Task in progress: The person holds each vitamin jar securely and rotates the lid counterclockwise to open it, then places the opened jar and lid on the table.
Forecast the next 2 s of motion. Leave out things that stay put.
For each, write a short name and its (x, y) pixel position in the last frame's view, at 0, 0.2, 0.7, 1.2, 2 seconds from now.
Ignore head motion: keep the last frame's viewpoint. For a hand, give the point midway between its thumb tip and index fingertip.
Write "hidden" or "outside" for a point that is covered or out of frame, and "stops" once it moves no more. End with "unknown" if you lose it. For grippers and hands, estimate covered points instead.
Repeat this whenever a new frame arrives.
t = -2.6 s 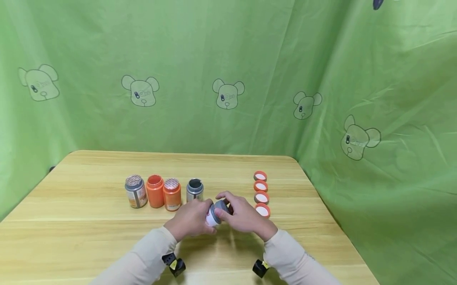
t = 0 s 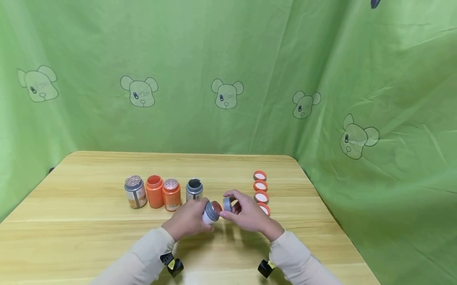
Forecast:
gray lid with orange inside: (228, 205) (232, 206) (241, 211) (250, 222) hidden
left hand: (223, 218) (222, 218) (219, 213) (224, 209) unknown
right hand: (233, 204) (235, 205) (247, 211) (262, 225) unknown

